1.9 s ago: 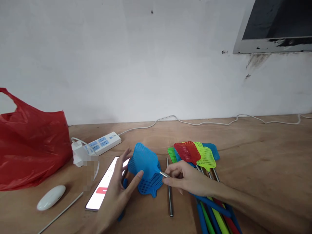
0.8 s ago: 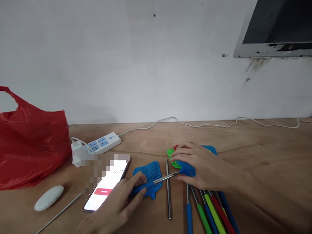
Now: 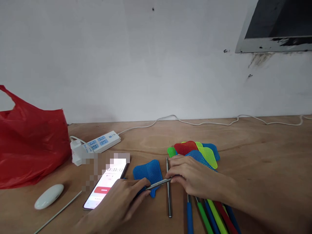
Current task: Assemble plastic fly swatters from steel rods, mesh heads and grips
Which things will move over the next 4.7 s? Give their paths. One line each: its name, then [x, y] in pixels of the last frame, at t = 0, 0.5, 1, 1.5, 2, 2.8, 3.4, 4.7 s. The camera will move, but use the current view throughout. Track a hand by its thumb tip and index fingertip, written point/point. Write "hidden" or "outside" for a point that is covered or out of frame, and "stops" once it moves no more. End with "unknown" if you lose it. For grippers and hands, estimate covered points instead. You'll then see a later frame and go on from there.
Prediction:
blue fly swatter: [168, 180] [170, 175] [173, 172] [172, 176] [168, 176] [199, 168] [197, 183] [187, 191]
blue mesh swatter head: [148, 174] [148, 174] [148, 174] [148, 174] [148, 174] [148, 174] [148, 174] [151, 184]
telescopic steel rod: [169, 189] [169, 189] [169, 189] [169, 189] [169, 189] [169, 189] [169, 189] [178, 188]
left hand: [149, 190]/[148, 196] [149, 188]/[147, 193] [145, 186]/[144, 190] [135, 195]/[133, 197] [143, 193]/[139, 202] [148, 186]/[147, 195] [146, 188]/[141, 201] [151, 202]/[150, 181]
right hand: [172, 179]/[168, 184] [181, 174]/[178, 175] [190, 143]/[186, 140] [195, 161]/[196, 168] [188, 159]/[190, 169] [192, 150]/[197, 162] [193, 160]/[197, 167] [177, 193]/[178, 192]

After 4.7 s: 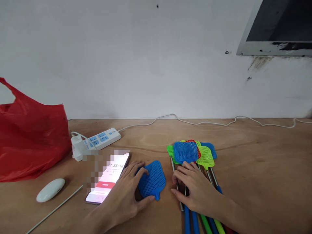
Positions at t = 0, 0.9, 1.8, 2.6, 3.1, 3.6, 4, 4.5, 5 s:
blue mesh swatter head: [152, 179] [152, 188] [160, 194] [175, 158] [178, 159] [177, 152] [174, 167] [170, 169] [196, 139]
telescopic steel rod: [176, 184] [184, 162] [179, 175] [196, 163] [199, 160] [195, 166] [188, 175] [189, 174] [178, 169]
blue handle grip: [125, 179] [125, 179] [125, 179] [137, 190] [143, 196] [152, 201] [157, 201] [157, 197] [147, 186]
left hand: [151, 196]/[150, 176] [149, 213]/[153, 164] [159, 224]/[154, 164] [143, 181]/[140, 187] [146, 186]/[140, 189] [155, 201]/[153, 204] [163, 203]/[158, 206] [163, 196]/[159, 204] [152, 185]/[152, 190]
right hand: [175, 188]/[177, 187] [187, 180]/[174, 174] [172, 191]/[171, 198] [184, 160]/[193, 172] [188, 156]/[188, 161] [183, 162]/[184, 171] [175, 175]/[174, 179] [174, 177]/[172, 183] [199, 149]/[199, 153]

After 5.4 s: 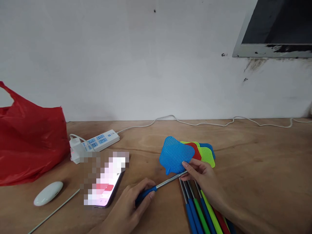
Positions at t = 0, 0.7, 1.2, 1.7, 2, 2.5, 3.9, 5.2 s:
blue mesh swatter head: [176, 155] [189, 145] [188, 146] [187, 148] [186, 151] [185, 149] [205, 179] [212, 173]
telescopic steel rod: [173, 178] [162, 171] [162, 170] [160, 172] [159, 173] [158, 171] [166, 188] [173, 179]
blue handle grip: [145, 194] [141, 189] [141, 190] [140, 189] [140, 189] [139, 187] [145, 194] [156, 186]
left hand: [153, 193]/[156, 190] [149, 185]/[150, 191] [148, 186]/[150, 190] [148, 186]/[150, 190] [148, 187]/[152, 186] [148, 182]/[148, 191] [156, 193]/[154, 198] [163, 185]/[157, 190]
right hand: [181, 163]/[180, 167] [191, 154]/[193, 160] [190, 154]/[191, 158] [188, 159]/[190, 165] [188, 160]/[186, 170] [183, 159]/[186, 164] [177, 185]/[174, 190] [181, 178]/[181, 178]

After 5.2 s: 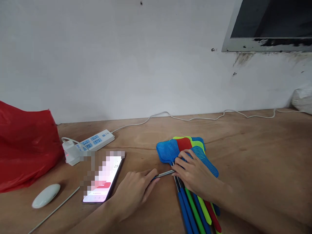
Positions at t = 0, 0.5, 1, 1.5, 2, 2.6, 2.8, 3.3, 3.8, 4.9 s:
blue mesh swatter head: [201, 165] [212, 158] [213, 163] [199, 170] [192, 167] [186, 157] [186, 157] [187, 146] [185, 135] [175, 147]
telescopic steel rod: [167, 173] [164, 173] [163, 180] [165, 183] [163, 181] [159, 170] [157, 169] [161, 163] [172, 164] [177, 175]
blue handle grip: [150, 180] [133, 183] [127, 191] [145, 192] [140, 189] [136, 181] [135, 182] [141, 178] [157, 194] [186, 206]
left hand: [157, 179]/[153, 183] [140, 184]/[134, 191] [137, 190]/[136, 193] [155, 188]/[155, 190] [144, 189]/[143, 194] [141, 181]/[139, 187] [140, 180]/[138, 188] [145, 177]/[144, 183] [155, 188]/[152, 201] [149, 180]/[143, 192]
right hand: [174, 171]/[174, 171] [187, 163]/[184, 166] [190, 171]/[186, 173] [174, 179]/[172, 184] [175, 177]/[174, 182] [184, 158]/[179, 149] [190, 146]/[188, 144] [196, 133]/[189, 139] [175, 154]/[173, 164] [178, 165]/[181, 154]

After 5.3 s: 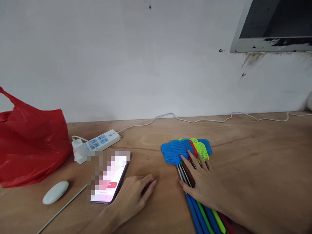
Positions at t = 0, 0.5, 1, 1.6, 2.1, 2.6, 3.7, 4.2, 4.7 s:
blue mesh swatter head: [204, 147] [204, 147] [200, 143] [200, 123] [196, 136] [208, 152] [197, 160] [209, 158] [218, 156]
telescopic steel rod: hidden hidden [205, 166] [207, 148] [191, 163] [181, 168] [166, 175] [167, 177] [170, 174]
blue handle grip: [221, 200] [220, 197] [219, 196] [217, 179] [181, 193] [156, 187] [147, 187] [146, 189] [136, 194]
left hand: [155, 181]/[150, 193] [155, 182]/[151, 192] [155, 183]/[152, 192] [155, 185]/[152, 192] [157, 183]/[151, 195] [158, 188]/[155, 197] [156, 183]/[153, 193] [155, 184]/[152, 193] [147, 188]/[145, 197]
right hand: [183, 179]/[180, 156] [183, 165]/[181, 151] [207, 163]/[200, 156] [203, 144]/[204, 139] [191, 150]/[188, 156] [194, 156]/[181, 161] [187, 162]/[182, 182] unknown

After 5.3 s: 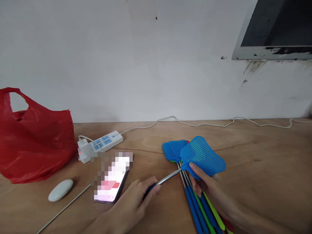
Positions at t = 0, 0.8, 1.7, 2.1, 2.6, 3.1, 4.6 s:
blue mesh swatter head: [202, 158] [207, 158] [189, 138] [170, 153] [163, 167] [159, 165] [149, 165]
telescopic steel rod: [169, 176] [175, 184] [207, 195] [210, 199] [216, 210] [210, 205] [212, 191]
blue handle grip: [149, 190] [151, 208] [140, 184] [137, 194] [137, 194] [137, 194] hidden
left hand: [161, 187]/[156, 199] [169, 195]/[167, 209] [145, 179]/[141, 190] [147, 170]/[146, 163] [151, 165]/[149, 175] [147, 159]/[140, 152] [158, 183]/[160, 171]
right hand: [190, 163]/[194, 184] [184, 170]/[182, 175] [193, 157]/[196, 174] [183, 170]/[192, 187] [182, 182]/[200, 206] [183, 180]/[199, 202] [193, 156]/[187, 173]

